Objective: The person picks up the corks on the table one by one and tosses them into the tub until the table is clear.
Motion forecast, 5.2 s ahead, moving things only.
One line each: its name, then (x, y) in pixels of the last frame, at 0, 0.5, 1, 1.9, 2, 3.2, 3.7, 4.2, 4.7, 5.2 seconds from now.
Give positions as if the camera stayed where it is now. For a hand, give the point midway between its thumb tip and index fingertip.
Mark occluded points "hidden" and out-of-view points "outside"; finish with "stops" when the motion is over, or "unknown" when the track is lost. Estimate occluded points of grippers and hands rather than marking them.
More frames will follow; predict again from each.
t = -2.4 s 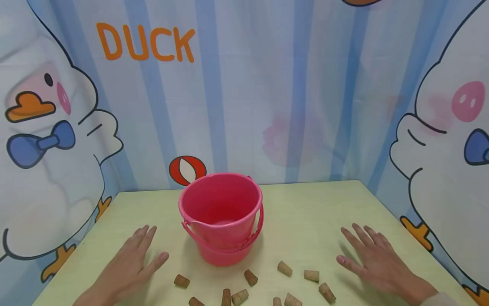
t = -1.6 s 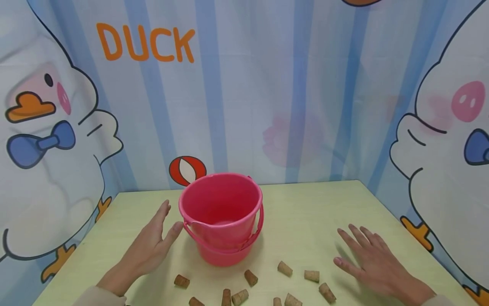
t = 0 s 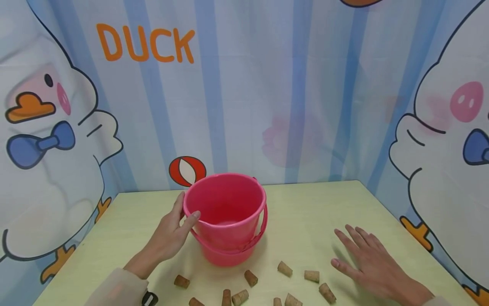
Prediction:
pink plastic bucket: (226, 219) (227, 218) (231, 217) (241, 218) stops
tan cork: (312, 276) (312, 276) (312, 276) (312, 276) (312, 276) (312, 276) (312, 276) (311, 276) (309, 271) (306, 252)
left hand: (198, 199) (200, 197) (206, 195) (211, 192) stops

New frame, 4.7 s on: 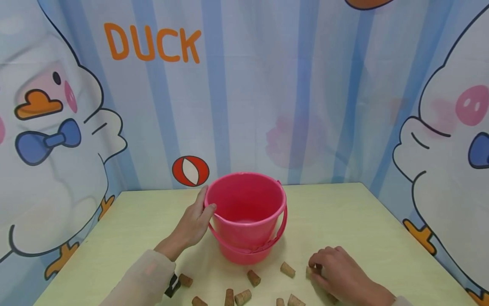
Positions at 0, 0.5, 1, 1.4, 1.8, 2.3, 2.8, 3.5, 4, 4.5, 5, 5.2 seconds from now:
tan cork: (313, 272) (309, 253) (302, 232) (297, 215) (289, 206) (278, 198) (267, 198) (262, 204) hidden hidden hidden hidden
right hand: (303, 264) (300, 248) (295, 228) (290, 212) (281, 205) (273, 200) (261, 199) (259, 200) (261, 197) (266, 198) (276, 199) (280, 201)

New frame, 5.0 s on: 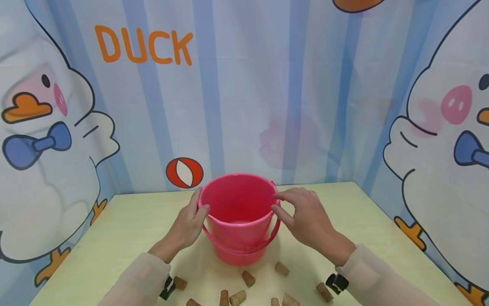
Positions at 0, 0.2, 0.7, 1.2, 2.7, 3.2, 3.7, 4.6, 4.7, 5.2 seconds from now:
tan cork: (324, 292) (324, 292) (324, 292) (324, 292) (324, 292) (324, 292) (323, 292) (320, 277) (318, 274) (310, 253)
right hand: (269, 199) (273, 201) (282, 212) (288, 222) (302, 256) (309, 269) (313, 277) (310, 269) (309, 265) (302, 247)

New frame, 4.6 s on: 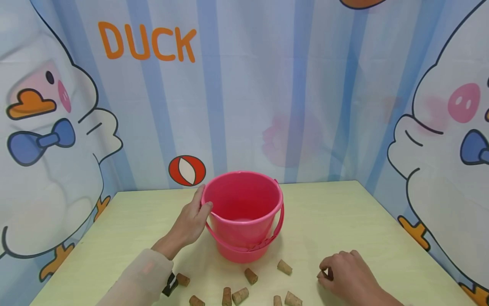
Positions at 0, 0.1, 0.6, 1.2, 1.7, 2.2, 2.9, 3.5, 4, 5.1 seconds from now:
tan cork: (323, 276) (322, 273) (314, 252) (302, 232) (294, 216) (285, 205) (272, 194) (262, 197) hidden hidden
right hand: (313, 268) (312, 264) (305, 246) (293, 228) (285, 213) (277, 202) (265, 195) (256, 198) (255, 197) (263, 200)

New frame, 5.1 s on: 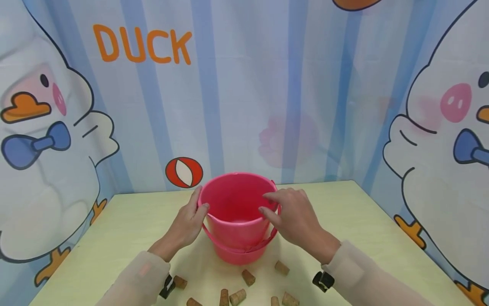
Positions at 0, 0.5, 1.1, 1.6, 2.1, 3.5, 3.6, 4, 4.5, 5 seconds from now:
tan cork: (282, 268) (282, 268) (282, 268) (282, 268) (282, 268) (281, 267) (281, 267) (282, 262) (283, 256) (284, 249)
right hand: (259, 201) (268, 204) (276, 215) (277, 227) (277, 240) (278, 260) (279, 261) (278, 255) (278, 251) (278, 245)

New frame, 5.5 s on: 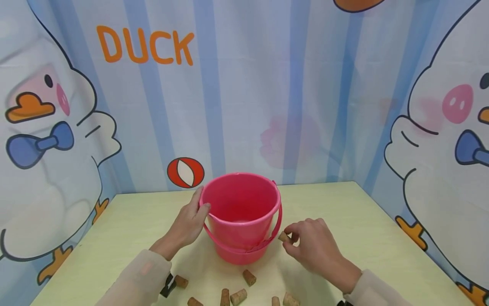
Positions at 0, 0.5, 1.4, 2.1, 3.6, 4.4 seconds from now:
tan cork: (285, 238) (285, 223) (270, 203) (259, 200) hidden hidden
right hand: (279, 234) (277, 219) (264, 204) (254, 201) (258, 203) (267, 215)

